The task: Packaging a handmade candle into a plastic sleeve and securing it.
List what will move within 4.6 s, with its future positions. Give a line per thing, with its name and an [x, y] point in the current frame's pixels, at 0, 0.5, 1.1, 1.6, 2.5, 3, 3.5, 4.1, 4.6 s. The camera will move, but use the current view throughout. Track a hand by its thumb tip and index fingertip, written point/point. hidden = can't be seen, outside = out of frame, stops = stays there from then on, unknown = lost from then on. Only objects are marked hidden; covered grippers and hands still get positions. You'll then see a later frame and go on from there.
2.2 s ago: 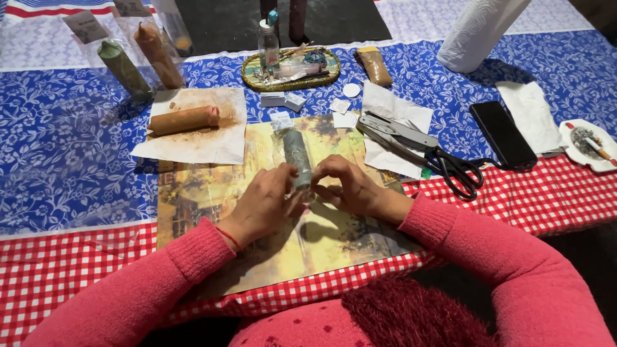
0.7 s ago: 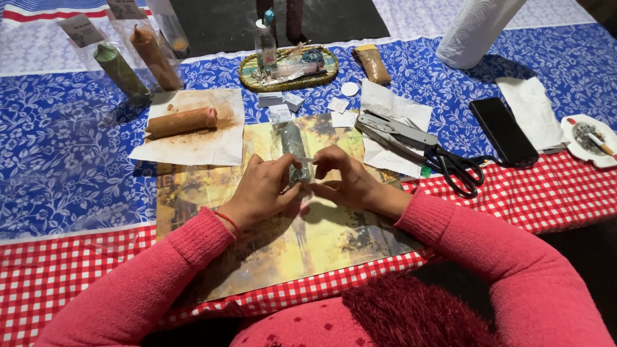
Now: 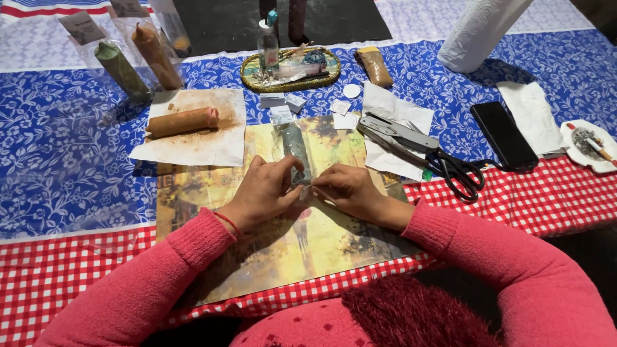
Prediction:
grey-green candle in labelled plastic sleeve: [294, 152] [294, 151] [295, 152] [296, 154] [296, 154] [293, 155] [302, 164] [306, 161] [312, 163]
left hand: [302, 190]/[300, 173] [301, 189]/[300, 172] [299, 191]/[300, 172] [302, 188]/[299, 174] [300, 189]/[282, 134] [289, 154]/[287, 158] [294, 174]/[288, 147] [304, 183]/[299, 157] [306, 187]/[308, 142]
right hand: [317, 193]/[314, 184] [311, 190]/[317, 188] [309, 188]/[320, 187] [312, 187]/[329, 185] [310, 172]/[316, 147] [296, 148]/[298, 154] [309, 174]/[300, 143] [309, 177]/[301, 142] [317, 175]/[306, 139]

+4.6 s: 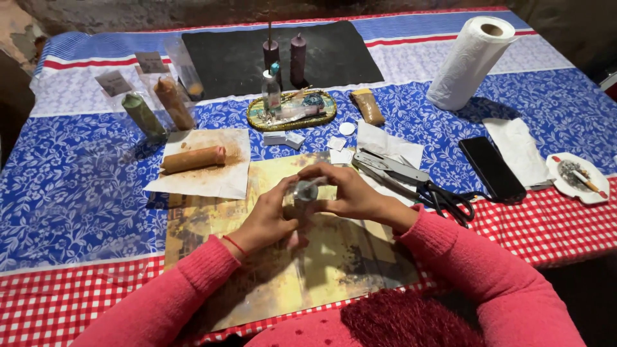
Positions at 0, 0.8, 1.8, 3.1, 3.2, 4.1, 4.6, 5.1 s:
grey-green candle in labelled plastic sleeve: [305, 197] [304, 192] [96, 118] [209, 83] [210, 87] [214, 94] [208, 98] [208, 98]
left hand: [301, 219]/[302, 177] [302, 175]/[308, 171] [66, 87]/[74, 83] [197, 52]/[196, 47] [198, 57]/[195, 53] [210, 65]/[196, 59] [223, 68]/[202, 48] [235, 225]/[232, 209]
right hand: [309, 207]/[299, 175] [343, 153]/[335, 149] [336, 158]/[327, 156] [334, 164]/[325, 162] [334, 164]/[326, 162] [335, 165]/[325, 162] [340, 163]/[334, 165] [298, 283]/[269, 249]

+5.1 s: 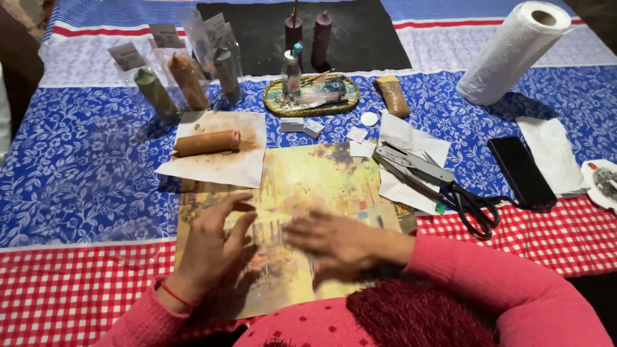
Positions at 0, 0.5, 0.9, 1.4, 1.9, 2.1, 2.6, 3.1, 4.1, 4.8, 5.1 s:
clear plastic sleeve: hidden hidden hidden hidden hidden hidden [101, 193] [78, 180] [286, 183] [339, 175] [352, 166]
left hand: [253, 215]/[250, 197] [254, 225]/[253, 207] [256, 204]/[284, 196] [317, 206]/[317, 166] [134, 169]/[109, 154] [105, 178]/[51, 181] [105, 177]/[78, 179] [91, 175]/[66, 173] [259, 177]/[265, 175] [308, 217]/[314, 209] [290, 225]/[292, 224]
right hand: [315, 276]/[285, 239] [282, 272]/[258, 236] [277, 261]/[278, 198] [354, 185]/[318, 155] [359, 190]/[358, 166] [362, 192]/[358, 173] [362, 194]/[355, 178] [366, 196]/[359, 182] [341, 198]/[324, 166] [360, 135]/[358, 132] [385, 114]/[385, 111]

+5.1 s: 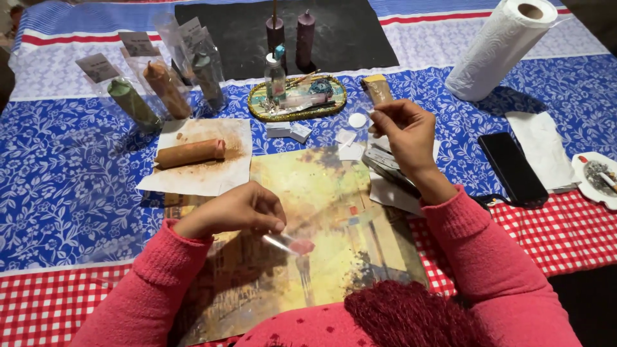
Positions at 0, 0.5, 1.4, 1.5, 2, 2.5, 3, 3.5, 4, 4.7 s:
clear plastic sleeve: [342, 169] [336, 183] [330, 200] [330, 200] [327, 203] [326, 212] [323, 214] [321, 236] [313, 210] [328, 215]
clear plastic sleeve: [281, 241] [192, 255] [181, 251] [176, 247] [161, 242] [140, 237] [113, 243] stops
left hand: [281, 232]/[283, 231] [205, 227]/[193, 221] [190, 204]/[189, 200] [187, 202]/[185, 199] [180, 216]/[171, 194] [147, 216]/[156, 196] [213, 183]/[211, 173] [301, 194]/[295, 190] [277, 173]/[264, 153] [298, 195]/[297, 195]
right hand: [373, 115]/[373, 111] [355, 131]/[355, 125] [344, 141]/[344, 137] [343, 142]/[342, 138] [341, 147]/[339, 142] [338, 154]/[335, 148] [328, 163]/[316, 142] [308, 188]/[294, 150] [312, 176]/[307, 176] [326, 194]/[327, 188]

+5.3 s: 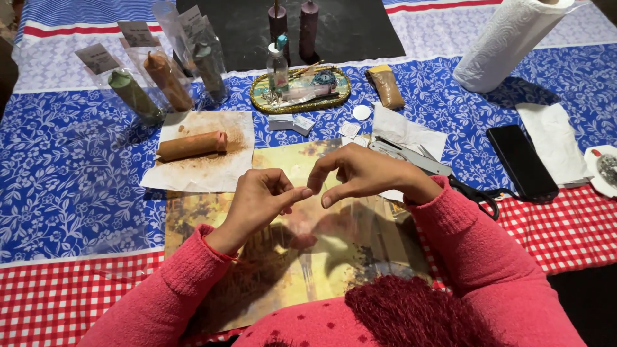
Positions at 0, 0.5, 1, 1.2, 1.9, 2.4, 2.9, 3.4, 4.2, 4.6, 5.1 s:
clear plastic sleeve: [326, 214] [326, 215] [327, 213] [327, 213] [328, 212] [327, 211] [328, 207] [325, 185] [324, 170] stops
left hand: [307, 192]/[293, 199] [309, 193]/[302, 194] [305, 191]/[307, 195] [304, 191]/[307, 195] [304, 190]/[308, 196] [304, 190]/[307, 195] [301, 189]/[304, 192] [285, 173]/[289, 175] [280, 163]/[284, 162] [276, 161]/[281, 159] [273, 158]/[278, 157]
right hand: [324, 207]/[313, 188] [320, 190]/[326, 190] [321, 191]/[327, 189] [320, 191]/[327, 189] [320, 189]/[328, 189] [322, 188]/[328, 188] [327, 183]/[333, 181] [352, 169]/[353, 165] [374, 125]/[376, 116] [454, 191]/[461, 185] [477, 225]/[476, 201]

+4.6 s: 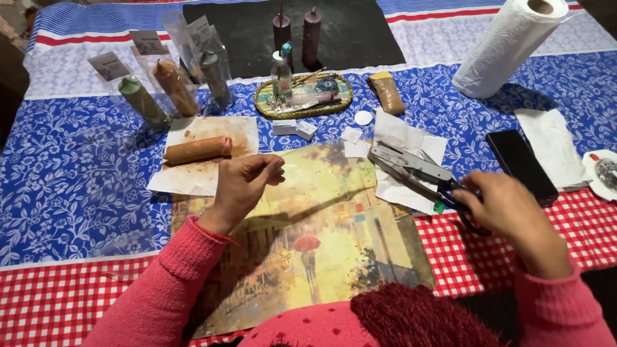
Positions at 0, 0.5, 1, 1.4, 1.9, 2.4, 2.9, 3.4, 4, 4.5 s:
black-handled scissors: [453, 191] [459, 197] [549, 229] [428, 214] [384, 251] [350, 237] [356, 231] [353, 224] [360, 250] [446, 186]
clear plastic sleeve: [326, 173] [324, 173] [324, 177] [329, 186] [325, 180] [328, 185] [327, 183] [331, 186] [325, 182] [326, 192]
left hand: [279, 163]/[283, 161] [276, 160]/[280, 159] [276, 161]/[282, 163] [286, 169]/[289, 172] [285, 165]/[288, 167] [286, 163]/[291, 166] [286, 162]/[292, 164] [292, 167]/[299, 168] [284, 165]/[290, 164] [294, 190]/[293, 177]
right hand: [454, 192]/[461, 186] [478, 226]/[477, 202] [554, 261]/[557, 235] [411, 263]/[427, 202] [395, 261]/[373, 274] [360, 246]/[336, 261] [362, 248]/[339, 248] [358, 241]/[338, 239] [369, 276]/[356, 253] [448, 206]/[461, 186]

